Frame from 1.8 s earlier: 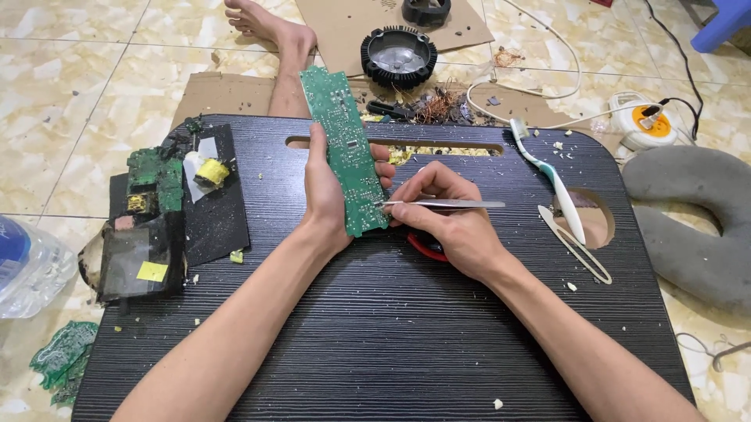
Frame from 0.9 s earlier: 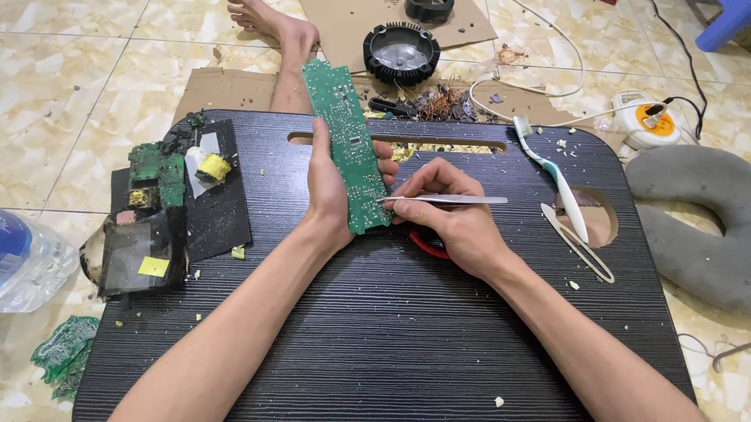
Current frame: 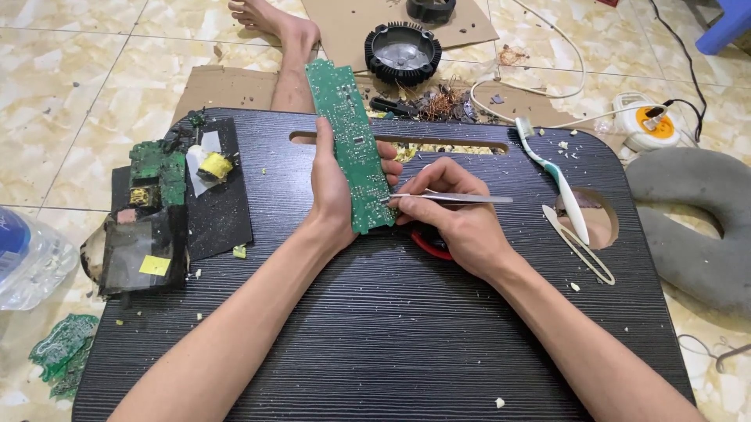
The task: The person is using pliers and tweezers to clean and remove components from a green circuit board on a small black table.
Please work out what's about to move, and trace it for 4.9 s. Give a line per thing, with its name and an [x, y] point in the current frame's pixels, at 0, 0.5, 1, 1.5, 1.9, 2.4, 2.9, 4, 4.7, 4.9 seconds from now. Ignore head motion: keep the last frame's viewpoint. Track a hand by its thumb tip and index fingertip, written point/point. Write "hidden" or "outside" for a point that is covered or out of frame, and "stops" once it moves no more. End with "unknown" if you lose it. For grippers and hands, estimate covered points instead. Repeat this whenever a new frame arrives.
left hand: [314, 122]/[379, 133] [314, 123]/[378, 129] [313, 124]/[371, 125] stops

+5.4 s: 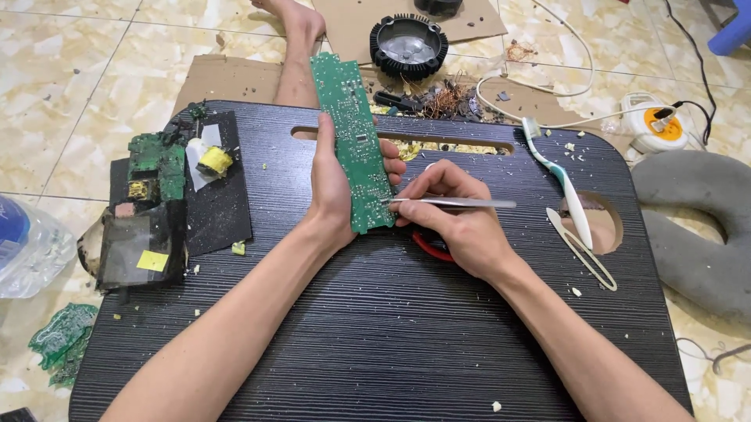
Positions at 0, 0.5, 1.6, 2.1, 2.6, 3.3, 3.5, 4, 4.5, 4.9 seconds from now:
metal tweezers: [453, 202] [454, 198] [458, 195] [456, 195] [453, 201] [448, 216] [435, 223] [428, 212] stops
right hand: [404, 206]/[413, 197] [405, 199]/[415, 190] [409, 191]/[420, 185] [409, 193]/[418, 185] [401, 206]/[411, 185] [402, 203]/[409, 195] [400, 212]/[406, 201] [394, 196]/[400, 195] stops

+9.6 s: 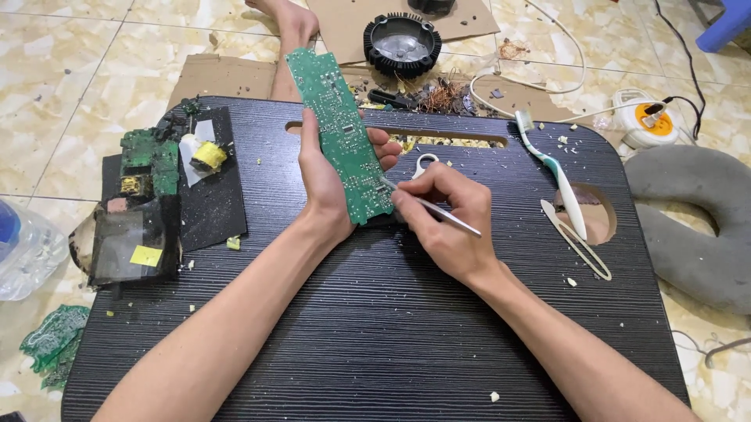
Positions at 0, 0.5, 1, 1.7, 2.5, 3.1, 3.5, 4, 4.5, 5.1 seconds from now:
long green circuit board: [340, 137] [341, 136] [341, 137] [340, 136] [341, 137] [344, 130] [342, 129] [341, 131] [341, 131] [361, 132]
metal tweezers: [431, 206] [427, 213] [430, 210] [431, 211] [429, 211] [421, 207] [423, 203] [420, 210] [425, 207] [457, 176]
left hand: [300, 107]/[361, 109] [300, 108]/[360, 110] [299, 108]/[360, 109] [299, 108]/[360, 110] [299, 107]/[359, 110] [302, 105]/[365, 110] [300, 104]/[365, 109] [299, 105]/[364, 107] [300, 106]/[365, 109] [322, 106]/[400, 126]
right hand: [395, 193]/[398, 189] [392, 198]/[397, 196] [394, 196]/[399, 191] [396, 195]/[399, 191] [394, 196]/[399, 194] [385, 196]/[388, 189] [388, 192]/[391, 186] [383, 196]/[388, 193] [388, 192]/[393, 191] [419, 169]/[421, 162]

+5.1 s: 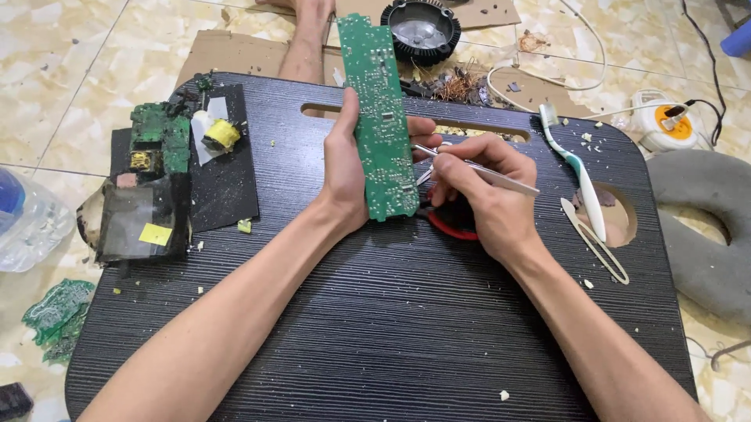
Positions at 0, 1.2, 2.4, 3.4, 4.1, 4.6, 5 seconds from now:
long green circuit board: [379, 118] [381, 126] [380, 155] [386, 161] stops
metal tweezers: [476, 169] [446, 199] [442, 192] [439, 189] [437, 190] [430, 197] [437, 192]
left hand: [340, 89]/[419, 114] [346, 87]/[397, 101] [347, 88]/[412, 89] [353, 94]/[425, 99] [345, 95]/[415, 92] stops
right hand: [437, 160]/[439, 153] [406, 176]/[418, 163] [416, 181]/[421, 175] [412, 176]/[417, 176] [413, 177]/[422, 177] [409, 184]/[414, 180] [415, 178]/[422, 174]

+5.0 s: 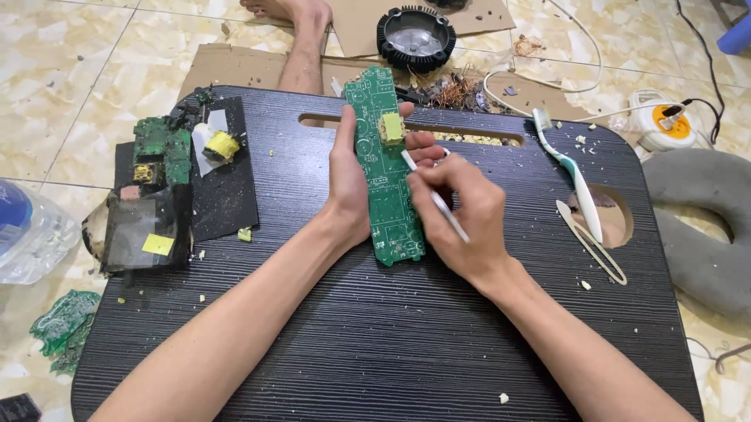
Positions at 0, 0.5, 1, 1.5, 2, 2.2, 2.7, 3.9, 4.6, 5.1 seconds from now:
long green circuit board: [385, 166] [385, 166] [387, 168] [384, 167] [383, 167] [384, 167] [383, 168] [385, 182] stops
metal tweezers: [435, 196] [427, 201] [425, 202] [432, 195] [435, 191] [436, 191] [434, 191] [451, 186] stops
left hand: [344, 105]/[411, 102] [344, 104]/[413, 100] [349, 107]/[417, 107] [347, 105]/[417, 103] [346, 105]/[415, 105] [346, 103]/[415, 106] [345, 105]/[414, 106] [362, 109]/[377, 93] [383, 105]/[407, 119] [388, 107]/[409, 124]
right hand: [413, 182]/[420, 178] [404, 188]/[412, 181] [399, 192]/[407, 186] [407, 186]/[416, 184] [407, 183]/[413, 179] [408, 181]/[412, 177] [409, 179]/[414, 175] [416, 181]/[420, 166] stops

